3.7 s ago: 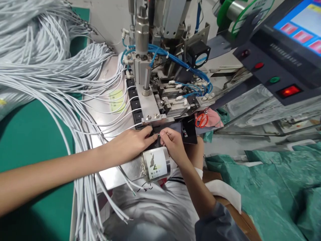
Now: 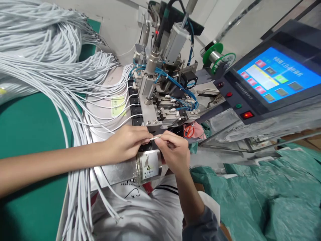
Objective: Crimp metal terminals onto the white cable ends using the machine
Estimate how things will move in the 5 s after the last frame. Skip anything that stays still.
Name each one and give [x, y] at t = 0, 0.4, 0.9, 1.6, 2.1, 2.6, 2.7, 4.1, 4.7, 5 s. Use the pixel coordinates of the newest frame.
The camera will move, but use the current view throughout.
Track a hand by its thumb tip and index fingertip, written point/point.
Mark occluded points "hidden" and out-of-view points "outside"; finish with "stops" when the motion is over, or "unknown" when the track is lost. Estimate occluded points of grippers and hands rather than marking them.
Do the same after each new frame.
white cable: [154, 138] [153, 139] [152, 142] [153, 139] [149, 140] [139, 127] stops
left hand: [147, 138]/[152, 143] [150, 140]/[152, 145] [150, 143]/[151, 146] [140, 143]/[149, 140] [134, 145]/[140, 144] [127, 133]/[128, 133] [128, 133]/[128, 135] [149, 147]/[156, 154] [150, 148]/[152, 153] [155, 150]/[156, 155]
right hand: [157, 137]/[154, 143] [157, 137]/[155, 146] [157, 138]/[161, 153] [155, 137]/[156, 142] [153, 135]/[156, 142] [138, 175]/[138, 173] [125, 187]/[124, 184] [159, 146]/[157, 152] [159, 145]/[156, 154] [159, 145]/[153, 149]

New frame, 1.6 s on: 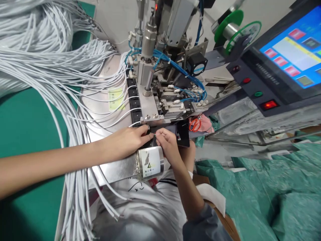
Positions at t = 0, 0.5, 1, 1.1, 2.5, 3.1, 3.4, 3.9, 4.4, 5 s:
white cable: [154, 135] [150, 136] [138, 122] [137, 122] stops
white cable: hidden hidden hidden hidden [155, 146] [154, 146] [154, 148] [156, 146] [153, 135] [153, 134]
left hand: [139, 140]/[150, 136] [133, 141]/[140, 141] [125, 129]/[127, 130] [126, 129]/[126, 131] [147, 146]/[155, 153] [148, 147]/[151, 152] [153, 150]/[155, 155] [144, 145]/[153, 145] [142, 142]/[146, 142] [137, 139]/[150, 135]
right hand: [156, 133]/[157, 139] [155, 131]/[157, 138] [137, 175]/[137, 172] [124, 187]/[123, 184] [158, 145]/[156, 151] [158, 144]/[156, 153] [158, 144]/[152, 148] [158, 146]/[157, 151] [162, 135]/[156, 136] [155, 133]/[155, 137]

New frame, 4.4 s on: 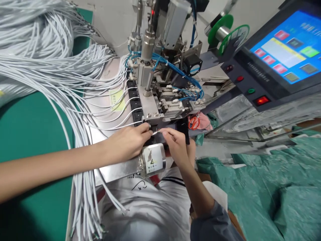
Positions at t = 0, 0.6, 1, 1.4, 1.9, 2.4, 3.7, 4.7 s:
white cable: [154, 133] [155, 133] [155, 133] [154, 133] [149, 134] [148, 134] hidden hidden
bunch of white cables: [113, 80] [113, 80] [113, 80] [113, 80] [113, 80] [113, 80] [113, 80] [116, 74]
left hand: [144, 139]/[148, 140] [139, 137]/[151, 133] [140, 137]/[151, 133] [138, 138]/[146, 135] [134, 142]/[135, 145] [134, 141]/[134, 145] [156, 174]/[165, 161] [120, 81]/[112, 74]
right hand: [163, 132]/[158, 134] [157, 131]/[156, 135] [157, 130]/[156, 134] [156, 129]/[159, 137] [160, 130]/[152, 130] [166, 135]/[157, 135] [141, 166]/[139, 166] [154, 137]/[154, 136]

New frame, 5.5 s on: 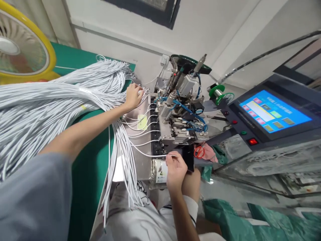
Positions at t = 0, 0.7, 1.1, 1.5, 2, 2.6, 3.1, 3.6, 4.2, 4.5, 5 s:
white cable: [164, 156] [170, 153] [170, 154] [169, 154] [166, 150] [165, 151] [165, 151] [161, 151] [159, 139] [156, 139] [156, 139]
white cable: hidden hidden hidden hidden hidden hidden hidden hidden [138, 180] [169, 158] [170, 147]
left hand: [144, 92]/[143, 91] [169, 152]/[169, 155] [169, 156]/[168, 159] [166, 152]/[165, 154] [161, 152]/[160, 153] [153, 152]/[164, 150] [153, 152]/[162, 151] [149, 152]/[148, 154] [152, 144]/[151, 147] [170, 159]/[171, 158] [168, 147]/[170, 150]
right hand: [169, 153]/[169, 154] [172, 152]/[168, 151] [171, 154]/[168, 155] [172, 153]/[174, 165] [173, 150]/[169, 154] [167, 149]/[168, 155] [168, 148]/[168, 154] [169, 148]/[169, 154] [136, 182]/[135, 176] [164, 166]/[166, 161] [171, 148]/[170, 147]

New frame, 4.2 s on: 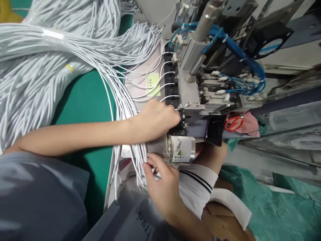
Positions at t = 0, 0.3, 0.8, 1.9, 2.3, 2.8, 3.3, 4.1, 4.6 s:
white cable: [179, 112] [172, 98] stops
white cable: [149, 163] [195, 142] [198, 126] [198, 130] [194, 125] [189, 126] [188, 127] [181, 127] [177, 112]
left hand: [168, 118]/[166, 123] [198, 146]/[199, 141] [195, 126]/[199, 130] [193, 131]/[193, 135] [190, 127]/[188, 129] [174, 128]/[180, 127] [172, 129]/[184, 127] [166, 127]/[166, 131] [166, 117]/[167, 118]
right hand: [148, 164]/[146, 157] [187, 151]/[189, 146] [202, 128]/[199, 126] [204, 128]/[197, 132] [202, 124]/[201, 141] [201, 124]/[194, 127] [192, 125]/[190, 130] [191, 123]/[192, 132] [155, 167]/[156, 161]

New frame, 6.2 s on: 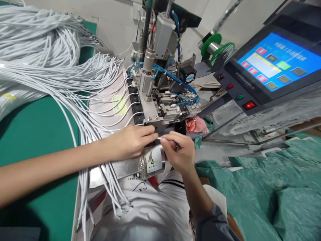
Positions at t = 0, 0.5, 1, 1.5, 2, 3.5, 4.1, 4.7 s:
white cable: [159, 139] [158, 139] [157, 139] [155, 134] [156, 133] [151, 133] [136, 123] [135, 124]
white cable: hidden hidden hidden hidden hidden hidden [112, 193] [156, 143]
left hand: [148, 139]/[155, 141] [154, 141]/[155, 144] [153, 143]/[151, 144] [140, 139]/[150, 135] [145, 138]/[150, 136] [131, 139]/[134, 144] [129, 126]/[131, 130] [159, 150]/[162, 144]
right hand: [161, 138]/[159, 144] [162, 137]/[159, 145] [161, 136]/[166, 149] [158, 132]/[160, 140] [157, 133]/[160, 141] [157, 130]/[160, 138] [113, 191]/[110, 191] [154, 155]/[157, 148]

